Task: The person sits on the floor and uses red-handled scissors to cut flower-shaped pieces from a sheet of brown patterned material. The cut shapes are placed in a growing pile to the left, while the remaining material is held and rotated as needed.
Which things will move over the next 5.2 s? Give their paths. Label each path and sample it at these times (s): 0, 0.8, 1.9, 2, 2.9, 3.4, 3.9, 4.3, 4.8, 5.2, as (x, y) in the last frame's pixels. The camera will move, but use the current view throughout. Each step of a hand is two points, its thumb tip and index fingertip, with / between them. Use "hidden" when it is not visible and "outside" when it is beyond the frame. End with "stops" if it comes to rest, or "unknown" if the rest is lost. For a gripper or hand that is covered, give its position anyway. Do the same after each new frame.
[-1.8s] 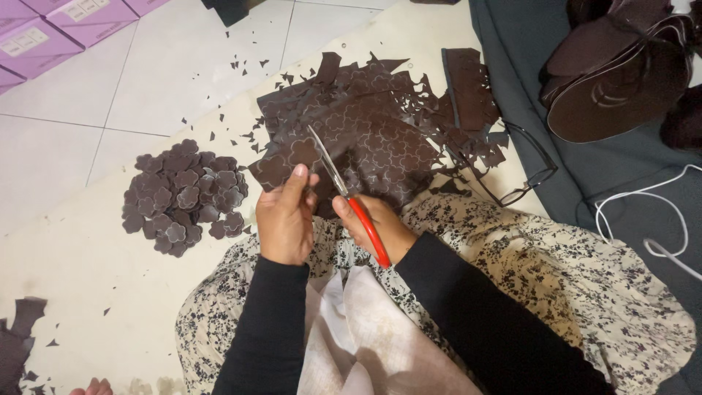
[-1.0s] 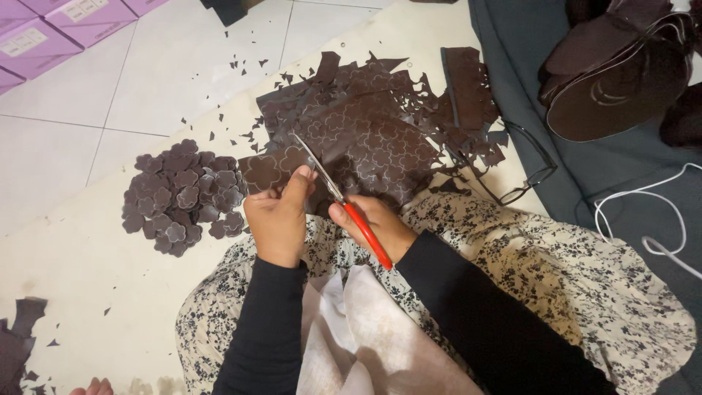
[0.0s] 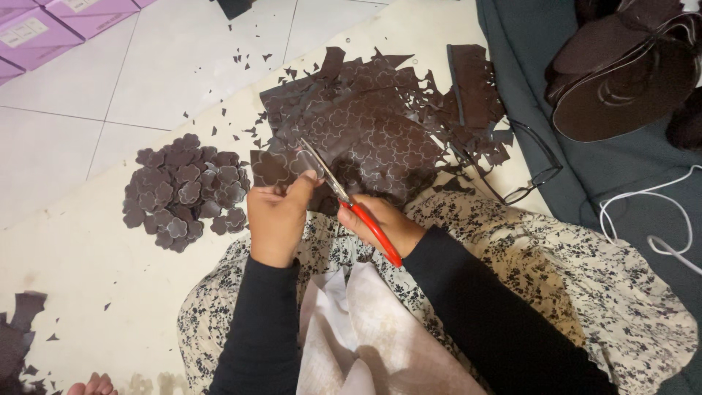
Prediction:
left hand: (308, 175)/(314, 178) (311, 171)/(305, 164) (316, 171)/(306, 161) (311, 173)/(304, 164) (317, 171)/(310, 177) (304, 174)/(296, 166) (310, 177)/(305, 172) (308, 176)/(311, 175) (312, 172)/(318, 175) (304, 170)/(312, 181)
right hand: (340, 212)/(352, 227) (348, 199)/(357, 221) (346, 199)/(351, 217) (348, 197)/(352, 216) (345, 197)/(349, 217) (341, 202)/(352, 223) stops

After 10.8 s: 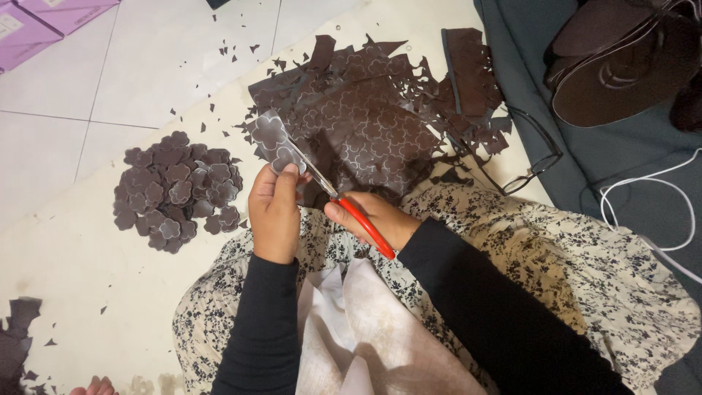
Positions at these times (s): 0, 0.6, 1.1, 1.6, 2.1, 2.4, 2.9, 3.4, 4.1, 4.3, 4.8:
right hand: (327, 207)/(344, 223) (326, 210)/(344, 225) (325, 211)/(346, 224) (325, 213)/(347, 224) (325, 216)/(346, 225) (324, 220)/(342, 224) (323, 225)/(347, 224) (324, 227)/(351, 224) (326, 225)/(349, 222) (325, 221)/(342, 223) (331, 201)/(345, 225)

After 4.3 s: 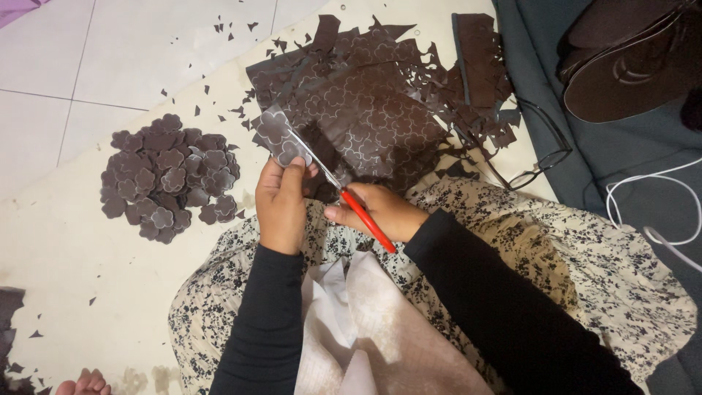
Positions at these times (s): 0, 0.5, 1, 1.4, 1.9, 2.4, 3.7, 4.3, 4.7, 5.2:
left hand: (297, 158)/(306, 152) (296, 151)/(300, 155) (301, 152)/(303, 157) (298, 155)/(298, 158) (297, 156)/(297, 160) (295, 156)/(290, 154) (280, 152)/(279, 155) (284, 151)/(290, 161) (286, 150)/(291, 161) (290, 151)/(296, 161)
right hand: (326, 213)/(342, 215) (333, 193)/(346, 217) (333, 195)/(346, 216) (334, 200)/(345, 215) (335, 197)/(348, 213) (335, 197)/(352, 215) (335, 193)/(343, 212) (336, 200)/(346, 215) stops

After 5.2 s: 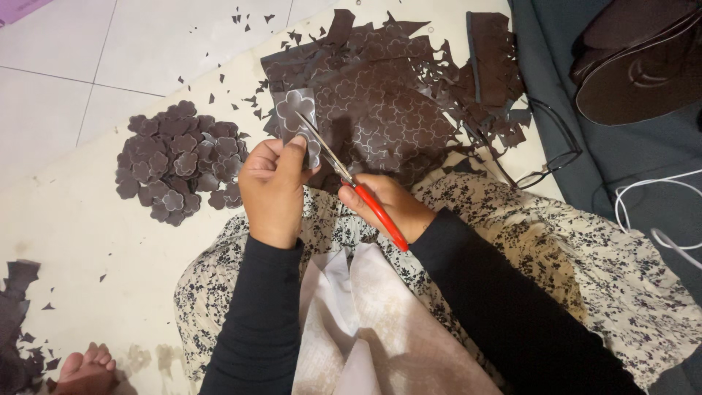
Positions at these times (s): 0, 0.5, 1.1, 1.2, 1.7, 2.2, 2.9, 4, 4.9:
left hand: (299, 140)/(305, 151) (316, 141)/(323, 145) (315, 147)/(321, 150) (317, 150)/(322, 152) (317, 149)/(324, 148) (319, 150)/(324, 149) (310, 159)/(318, 154) (316, 150)/(316, 149) (323, 150)/(322, 145)

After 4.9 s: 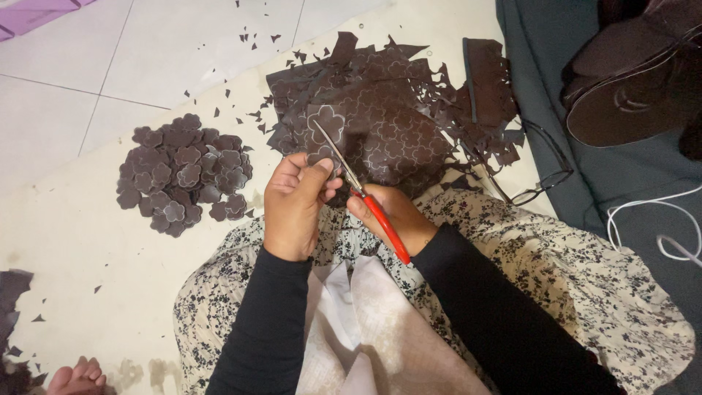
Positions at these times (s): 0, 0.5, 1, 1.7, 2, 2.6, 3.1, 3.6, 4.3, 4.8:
left hand: (325, 164)/(325, 160) (323, 165)/(326, 164) (312, 163)/(314, 163) (317, 165)/(319, 164) (315, 164)/(320, 160) (312, 165)/(315, 161) (314, 163)/(317, 159) (306, 157)/(311, 156) (317, 158)/(320, 159) (313, 158)/(312, 157)
right hand: (349, 202)/(363, 217) (353, 203)/(359, 215) (347, 207)/(361, 221) (346, 208)/(359, 223) (346, 206)/(354, 216) (345, 208)/(352, 218) (345, 206)/(345, 214) (345, 206)/(358, 222) stops

